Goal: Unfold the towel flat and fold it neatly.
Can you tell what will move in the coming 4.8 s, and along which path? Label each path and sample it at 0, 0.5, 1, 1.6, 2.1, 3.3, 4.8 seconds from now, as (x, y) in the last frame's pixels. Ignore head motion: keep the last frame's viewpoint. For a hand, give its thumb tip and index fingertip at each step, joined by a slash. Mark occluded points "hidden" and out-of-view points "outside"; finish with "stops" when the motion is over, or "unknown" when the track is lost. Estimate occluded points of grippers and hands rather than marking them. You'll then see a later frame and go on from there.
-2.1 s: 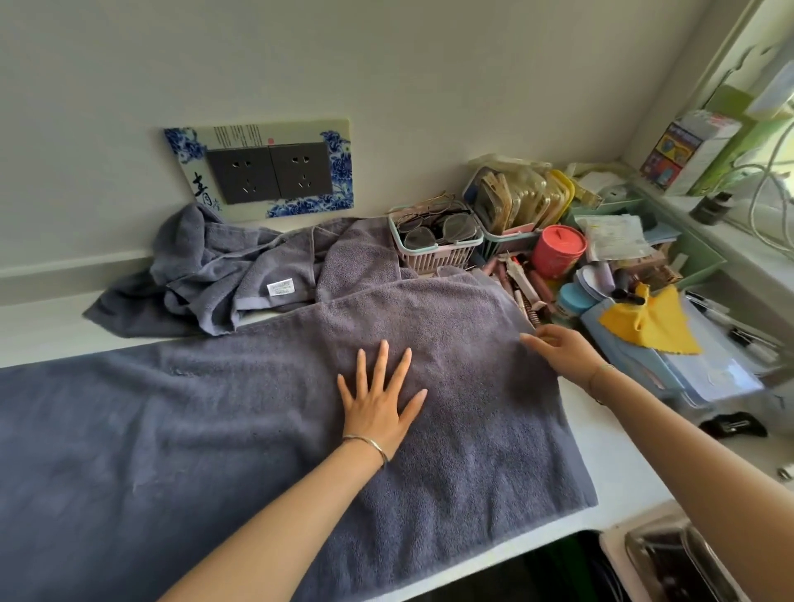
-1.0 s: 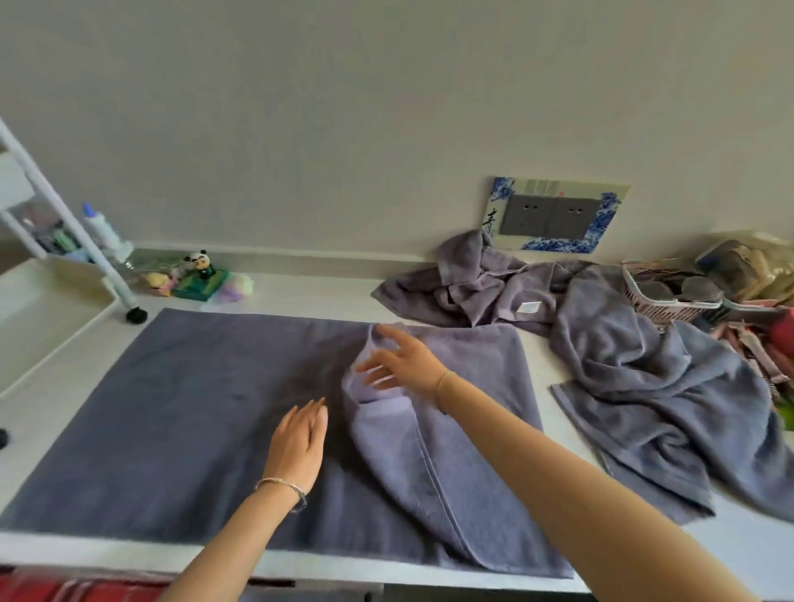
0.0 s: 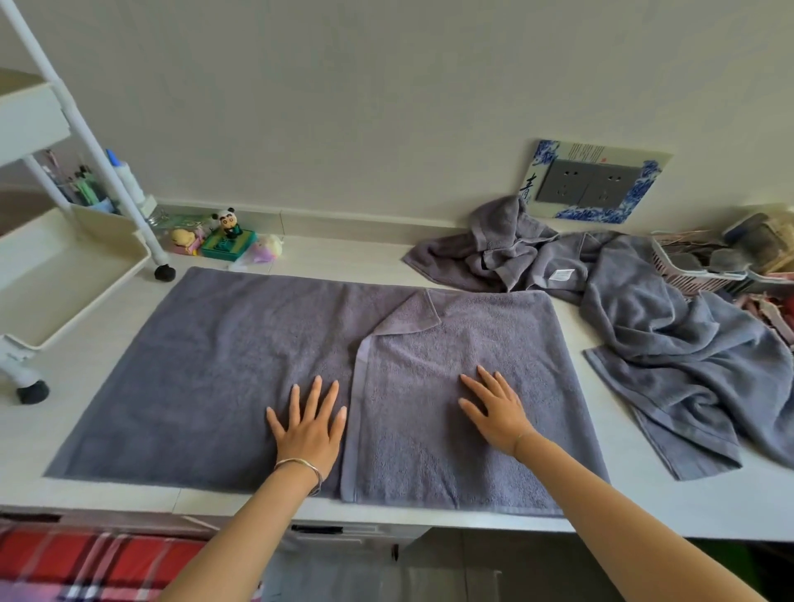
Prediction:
gray-purple towel: (354, 385) (365, 402) (366, 394) (421, 404) (360, 389) (292, 397) (286, 406)
left hand: (341, 405)/(333, 377) (390, 423)/(359, 398) (404, 400)/(386, 390) (457, 376)/(455, 375) (339, 334)/(361, 336) (236, 388)/(241, 383) (362, 375)/(361, 362)
right hand: (460, 399)/(463, 373) (487, 415)/(493, 385) (434, 328)/(431, 331) (455, 272)/(458, 282) (361, 186)/(371, 204) (257, 326)/(259, 313) (428, 376)/(430, 378)

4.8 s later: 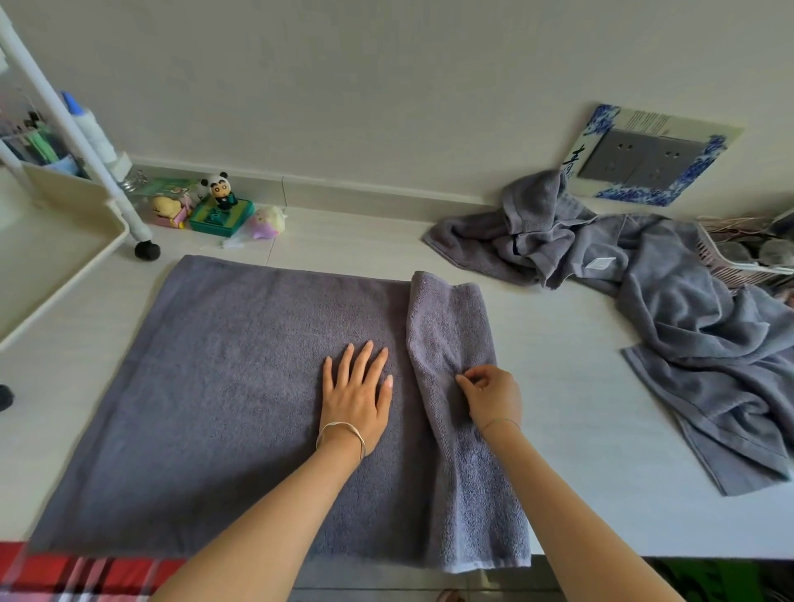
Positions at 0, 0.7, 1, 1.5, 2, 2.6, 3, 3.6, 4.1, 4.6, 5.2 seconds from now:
gray-purple towel: (298, 410) (313, 407) (318, 405) (340, 391) (339, 397) (335, 394) (315, 402) (312, 420) (316, 412) (324, 408) (399, 402)
left hand: (387, 378)/(382, 361) (411, 368)/(393, 360) (446, 338)/(435, 304) (450, 341)/(433, 310) (450, 336)/(433, 303) (480, 405)/(470, 367) (466, 465)/(458, 442) (456, 470)/(455, 445) (460, 472)/(456, 427) (448, 429)/(436, 385) (509, 422)/(504, 396)
right hand: (457, 377)/(460, 380) (533, 353)/(533, 351) (488, 299)/(487, 285) (473, 293)/(502, 288) (478, 314)/(470, 307) (554, 430)/(542, 412) (515, 540)/(505, 523) (510, 504)/(510, 519) (514, 467)/(514, 441) (541, 434)/(566, 413) (603, 405)/(607, 413)

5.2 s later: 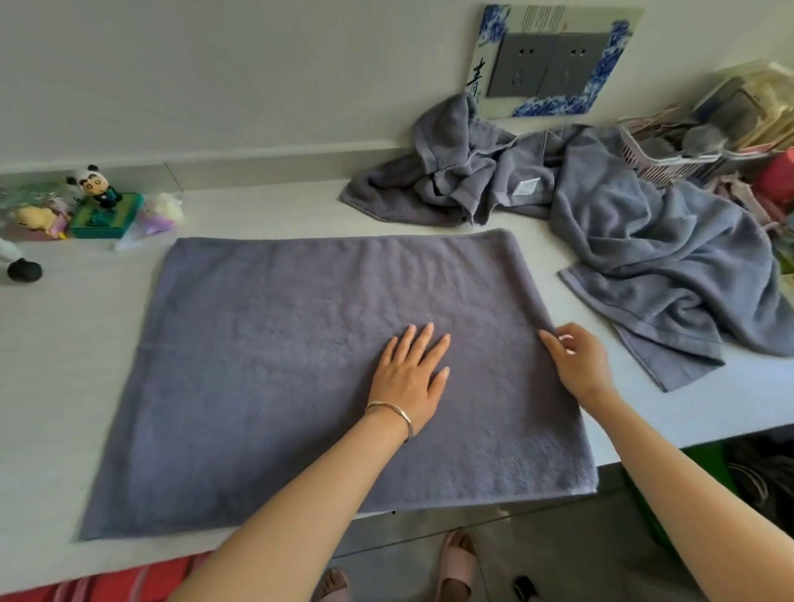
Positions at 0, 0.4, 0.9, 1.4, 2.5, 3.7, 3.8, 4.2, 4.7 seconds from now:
gray-purple towel: (341, 372) (368, 366) (272, 367) (264, 369) (242, 375) (256, 377) (260, 374) (276, 375) (293, 340)
left hand: (446, 369)/(443, 343) (447, 344)/(436, 308) (182, 362)/(202, 345) (132, 348)/(177, 349) (157, 442)/(169, 440) (248, 429)/(236, 378) (243, 430)/(232, 373) (274, 336)/(265, 295) (280, 259)/(266, 228)
right hand: (540, 331)/(547, 338) (537, 298)/(524, 289) (253, 239)/(241, 232) (166, 322)/(177, 311) (253, 497)/(244, 462) (320, 409)/(347, 363) (355, 393)/(384, 356) (288, 329)/(299, 292) (304, 254)/(311, 227)

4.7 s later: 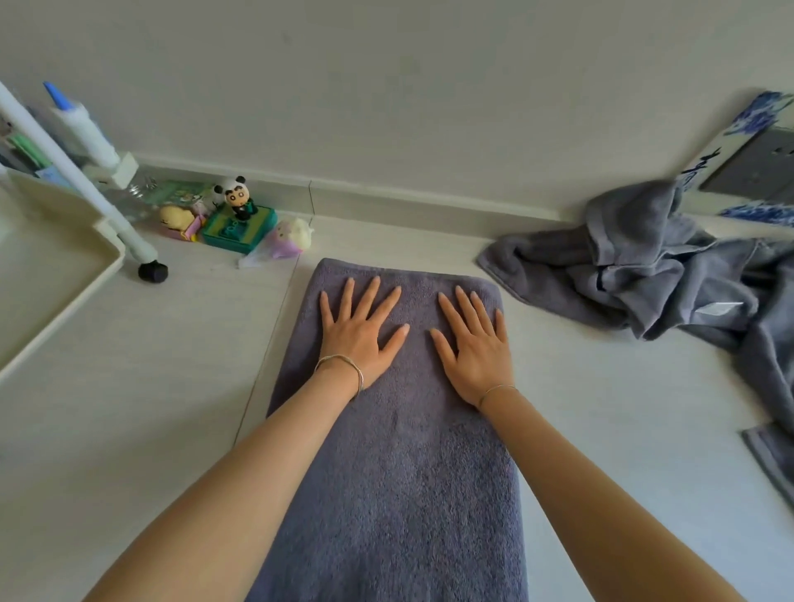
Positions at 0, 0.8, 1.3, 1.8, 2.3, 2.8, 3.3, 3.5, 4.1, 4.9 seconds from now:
gray-purple towel: (397, 422) (399, 421) (391, 436) (392, 443) (379, 456) (380, 455) (407, 483) (403, 495) (414, 499) (411, 495)
left hand: (404, 324)/(396, 283) (386, 497)/(380, 430) outside/(372, 515) (318, 541)/(376, 501) (284, 540)/(334, 497) (271, 562)/(265, 535) (306, 423)/(302, 431) (301, 482)/(295, 489) (299, 459)/(287, 475) (386, 484)/(390, 440)
right hand: (435, 329)/(444, 292) (463, 454)/(465, 402) outside/(425, 535) outside/(438, 535) outside/(447, 567) (483, 592)/(481, 549) (532, 427)/(513, 434) (521, 488)/(514, 508) (534, 504)/(550, 540) (431, 499)/(439, 436)

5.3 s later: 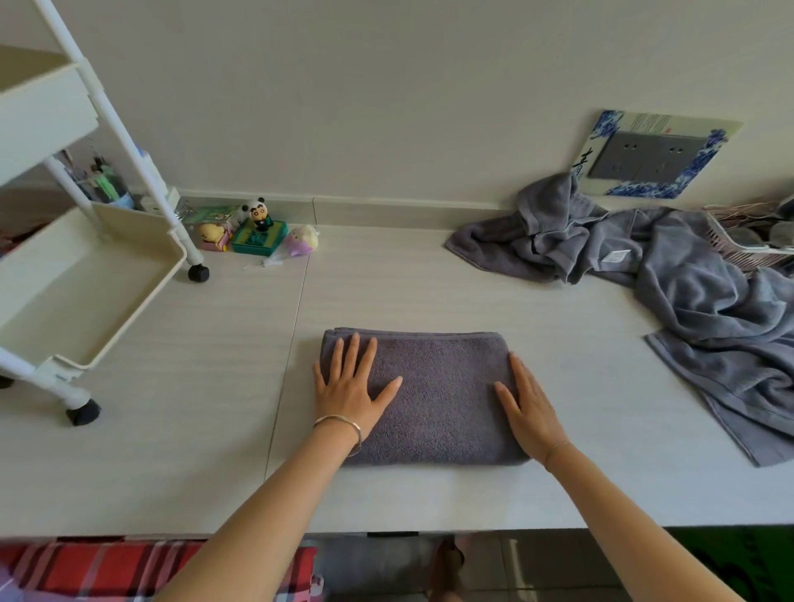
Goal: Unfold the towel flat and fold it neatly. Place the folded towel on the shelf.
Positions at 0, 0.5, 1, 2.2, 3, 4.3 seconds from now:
gray-purple towel: (422, 397) (423, 397) (402, 368) outside outside outside
left hand: (397, 380)/(371, 335) (353, 405)/(318, 401) (311, 364)/(318, 362) outside outside outside
right hand: (497, 385)/(512, 353) (507, 404)/(507, 406) (491, 353)/(476, 351) outside outside outside

